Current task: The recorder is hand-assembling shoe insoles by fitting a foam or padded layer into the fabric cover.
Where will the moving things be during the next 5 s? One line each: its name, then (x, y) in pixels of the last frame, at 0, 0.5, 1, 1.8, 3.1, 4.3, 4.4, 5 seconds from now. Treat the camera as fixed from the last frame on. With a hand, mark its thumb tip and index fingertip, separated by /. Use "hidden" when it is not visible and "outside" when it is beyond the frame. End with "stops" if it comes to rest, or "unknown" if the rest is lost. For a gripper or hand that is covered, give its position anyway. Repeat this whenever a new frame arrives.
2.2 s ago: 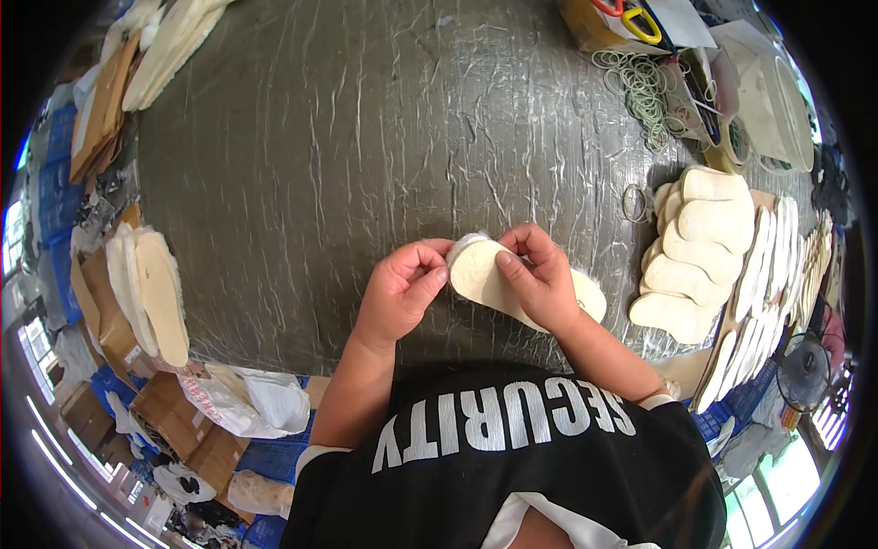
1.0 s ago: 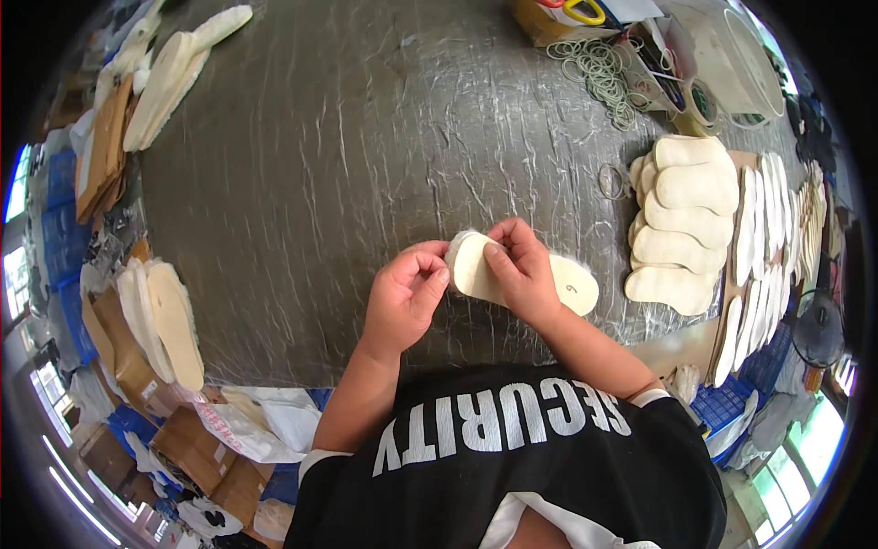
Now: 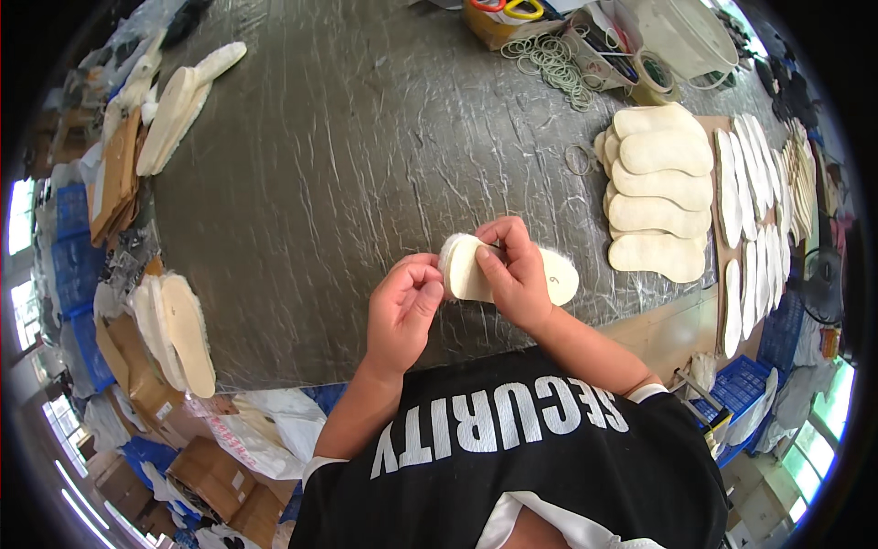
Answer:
cream fleece-lined insole marked 9: (509, 273) (503, 304) (506, 314) (504, 314) (481, 332) (493, 325) (492, 321) (486, 327)
left hand: (445, 288)/(442, 283) (431, 296)/(431, 306) (437, 312)/(427, 318) (438, 336)/(424, 323) (431, 341)/(422, 336) (444, 331)/(442, 310) (456, 330)/(460, 308) (470, 316)/(462, 313)
right hand: (479, 254)/(481, 243) (462, 308)/(469, 296) (464, 319)/(470, 310) (454, 326)/(454, 315) (470, 336)/(477, 313) (508, 349)/(481, 318) (507, 334)/(483, 308) (502, 308)/(488, 316)

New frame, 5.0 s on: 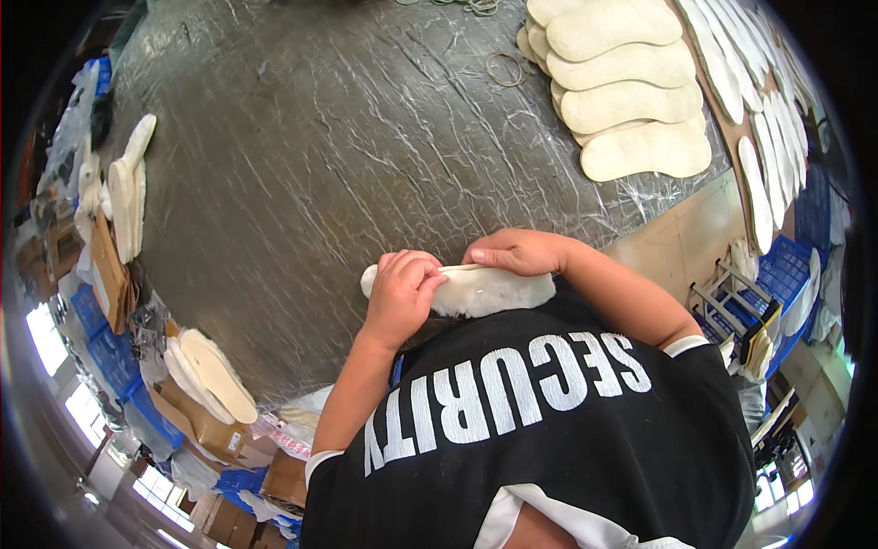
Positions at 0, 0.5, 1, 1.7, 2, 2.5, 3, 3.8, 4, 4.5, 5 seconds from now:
cream fleece-lined insole marked 9: (464, 287) (462, 287) (452, 285) (446, 279) (449, 280) (450, 280) (450, 281) (459, 314) (461, 318) stops
left hand: (443, 281)/(433, 280) (416, 292)/(410, 274) (412, 293)/(406, 276) (413, 291)/(410, 280) (415, 295)/(416, 290) (413, 279)/(408, 275) (413, 285)/(405, 283) (437, 341)/(415, 312) (436, 335)/(420, 321) (431, 340)/(429, 335) (424, 333)/(421, 337)
right hand: (473, 264)/(467, 272) (490, 280)/(472, 278) (440, 286)/(437, 270) (446, 280)/(441, 269) (447, 282)/(443, 269) (441, 269)/(441, 263) (445, 271)/(447, 265) (464, 313)/(464, 305) (466, 317)/(469, 307) (467, 323)/(466, 311) (454, 335)/(455, 323)

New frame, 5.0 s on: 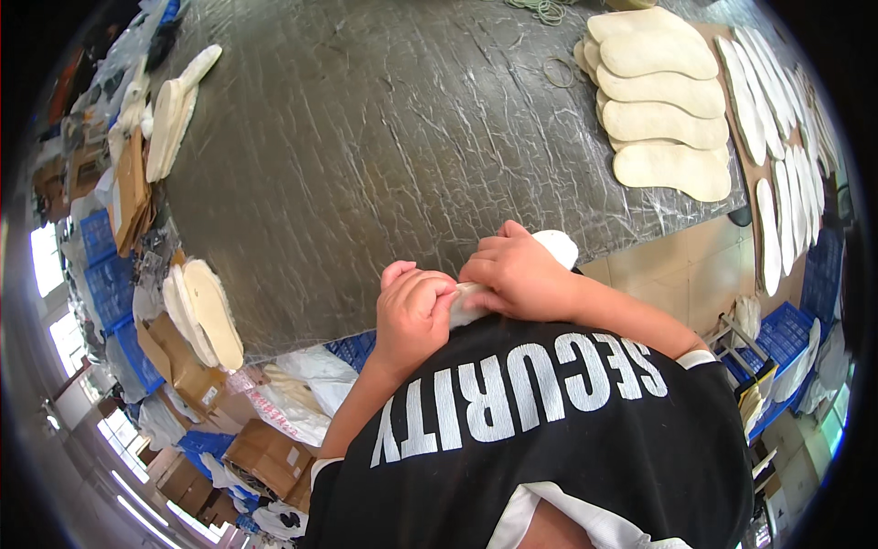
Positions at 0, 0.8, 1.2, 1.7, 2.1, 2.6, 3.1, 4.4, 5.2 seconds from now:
cream fleece-lined insole marked 9: (487, 288) (474, 252) (526, 274) (509, 271) (494, 280) (484, 222) (478, 210) (201, 275) (201, 275)
white fleece insole: (768, 236) (768, 236) (768, 236) (768, 236) (768, 236) (768, 236) (768, 236) (768, 236) (744, 234)
left hand: (444, 292)/(440, 293) (381, 235)/(381, 208) (472, 274)/(455, 249) (443, 271)/(437, 259) (454, 279)/(449, 270) (452, 263)/(414, 210) (465, 269)/(427, 211) (204, 242)/(198, 240) (694, 136)/(686, 135)
right hand: (473, 300)/(476, 287) (451, 211)/(457, 216) (458, 267)/(466, 270) (502, 230)/(481, 262) (498, 273)/(500, 262) (480, 238)/(474, 197) (475, 271)/(458, 196) (590, 213)/(600, 197) (760, 254)/(759, 246)

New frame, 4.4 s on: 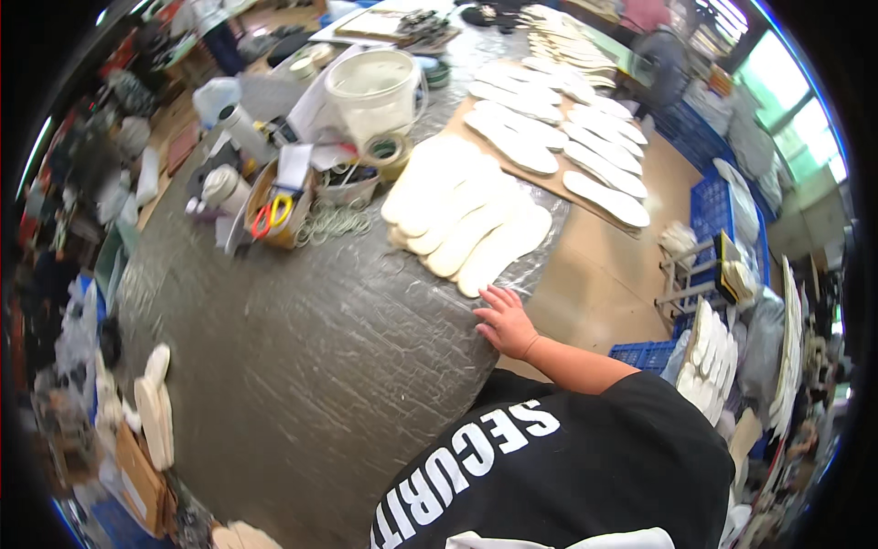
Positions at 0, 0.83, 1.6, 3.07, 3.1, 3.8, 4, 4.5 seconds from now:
large brown cardboard sheet: (560, 148) (564, 134) (581, 138) (610, 108) (602, 105) (247, 370) (235, 417) (237, 473)
white fleece insole: (510, 141) (502, 151) (509, 159) (544, 113) (536, 116) (280, 499) (280, 518) outside
white fleece insole: (521, 125) (509, 134) (505, 142) (542, 112) (534, 113) (237, 439) (238, 467) (255, 519)
white fleece insole: (516, 102) (515, 105) (523, 114) (563, 63) (553, 62) (171, 415) (179, 460) (200, 525)
white fleece insole: (517, 86) (555, 72) (567, 94) (598, 25) (588, 22) (122, 378) (135, 437) (159, 502)
white fleece insole: (521, 74) (566, 61) (579, 84) (610, 14) (599, 9) (93, 330) (106, 407) (130, 481)
white fleece insole: (605, 198) (590, 217) (590, 228) (630, 233) (629, 233) (436, 374) (398, 389) (373, 428)
white fleece insole: (605, 169) (590, 186) (582, 192) (640, 196) (637, 194) (371, 326) (338, 351) (322, 407)
white fleece insole with red stamp: (602, 147) (588, 162) (578, 167) (646, 171) (642, 168) (323, 278) (295, 318) (279, 389)
white fleece insole: (606, 132) (594, 142) (586, 146) (662, 146) (656, 141) (291, 234) (261, 286) (246, 366)
white fleece insole: (613, 121) (623, 112) (636, 126) (682, 100) (676, 96) (252, 205) (207, 299) (190, 395)
white fleece insole: (601, 103) (614, 92) (626, 105) (673, 71) (665, 65) (192, 193) (161, 296) (151, 403)
left hand: (230, 515)/(224, 515) (502, 204)/(499, 208) (493, 208)/(490, 204) (540, 174)/(542, 160) (537, 177)/(538, 162) (351, 505)/(310, 486) (344, 520)/(304, 511) (346, 543)/(323, 537)
right hand: (478, 330)/(475, 315) (622, 205)/(618, 200) (631, 189)/(627, 190) (692, 207)/(688, 203) (691, 202)/(687, 198) (398, 219)/(387, 226) (348, 265)/(351, 279) (323, 347)/(318, 313)

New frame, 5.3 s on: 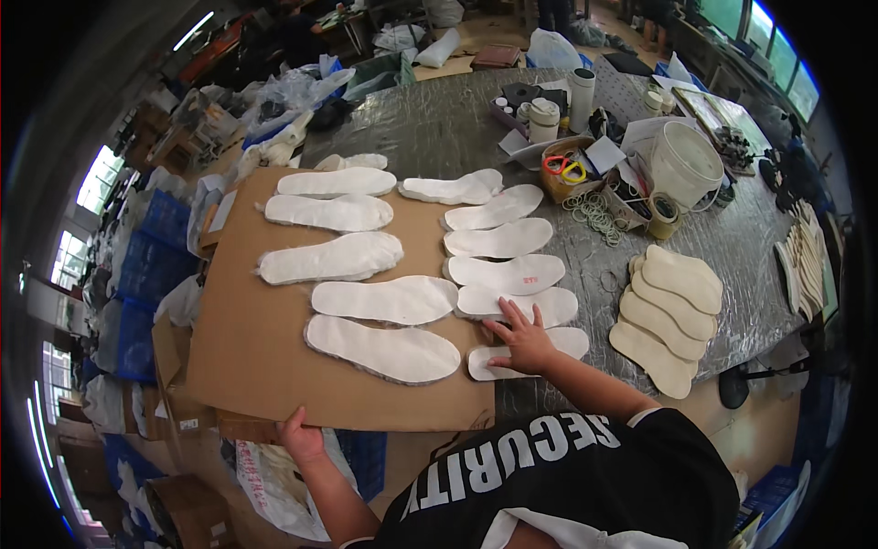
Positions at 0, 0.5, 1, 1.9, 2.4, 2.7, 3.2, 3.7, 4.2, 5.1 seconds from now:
large brown cardboard sheet: (343, 299) (317, 309) (256, 353) (460, 159) (778, 221) (822, 366) (794, 467) hidden hidden hidden
white fleece insole: (383, 349) (402, 351) hidden hidden hidden hidden hidden hidden hidden hidden
white fleece insole: (384, 299) (397, 302) (399, 328) stops
white fleece insole: (331, 258) (325, 261) (392, 282) hidden hidden hidden hidden hidden hidden hidden
white fleece insole: (329, 211) (326, 213) (397, 227) hidden hidden hidden hidden hidden hidden hidden
white fleece insole: (336, 183) (335, 184) (375, 217) hidden hidden hidden hidden hidden hidden hidden
white fleece insole: (792, 291) (792, 291) (792, 291) (792, 291) (792, 291) (792, 291) (792, 291) (792, 291) (786, 278) (802, 250)
left hand: (300, 411)/(285, 389) (270, 422)/(255, 401) (206, 470)/(194, 453) (228, 327)/(222, 327) (669, 240)/(678, 224) (743, 330)/(755, 314) (755, 362)/(759, 358) (761, 349)/(758, 346) (766, 302)/(765, 301) (776, 257)/(775, 249)

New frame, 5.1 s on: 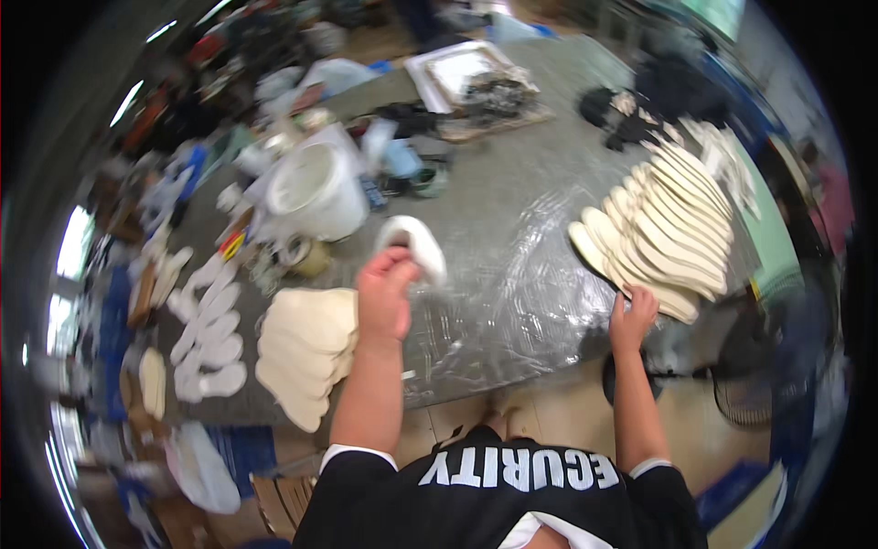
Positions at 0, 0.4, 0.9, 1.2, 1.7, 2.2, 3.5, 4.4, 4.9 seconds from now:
white fleece insole: (410, 248) (350, 396) (234, 449) (222, 423) (192, 371) (201, 363) (169, 336) stops
left hand: (411, 267)/(412, 254) (399, 382)/(397, 372) (260, 434)/(252, 429) (239, 419)/(236, 413) (245, 400)/(242, 401) (252, 391)/(246, 392) (170, 343)/(172, 346) (176, 299)/(179, 296) (177, 293)/(181, 288)
right hand: (618, 299)/(625, 288) (377, 394)/(379, 358) (238, 413)/(240, 413) (233, 419)/(233, 404) (226, 355)/(220, 349) (229, 350)/(231, 336) (196, 334)/(197, 323) (183, 307)/(183, 306) (184, 324)/(181, 318)

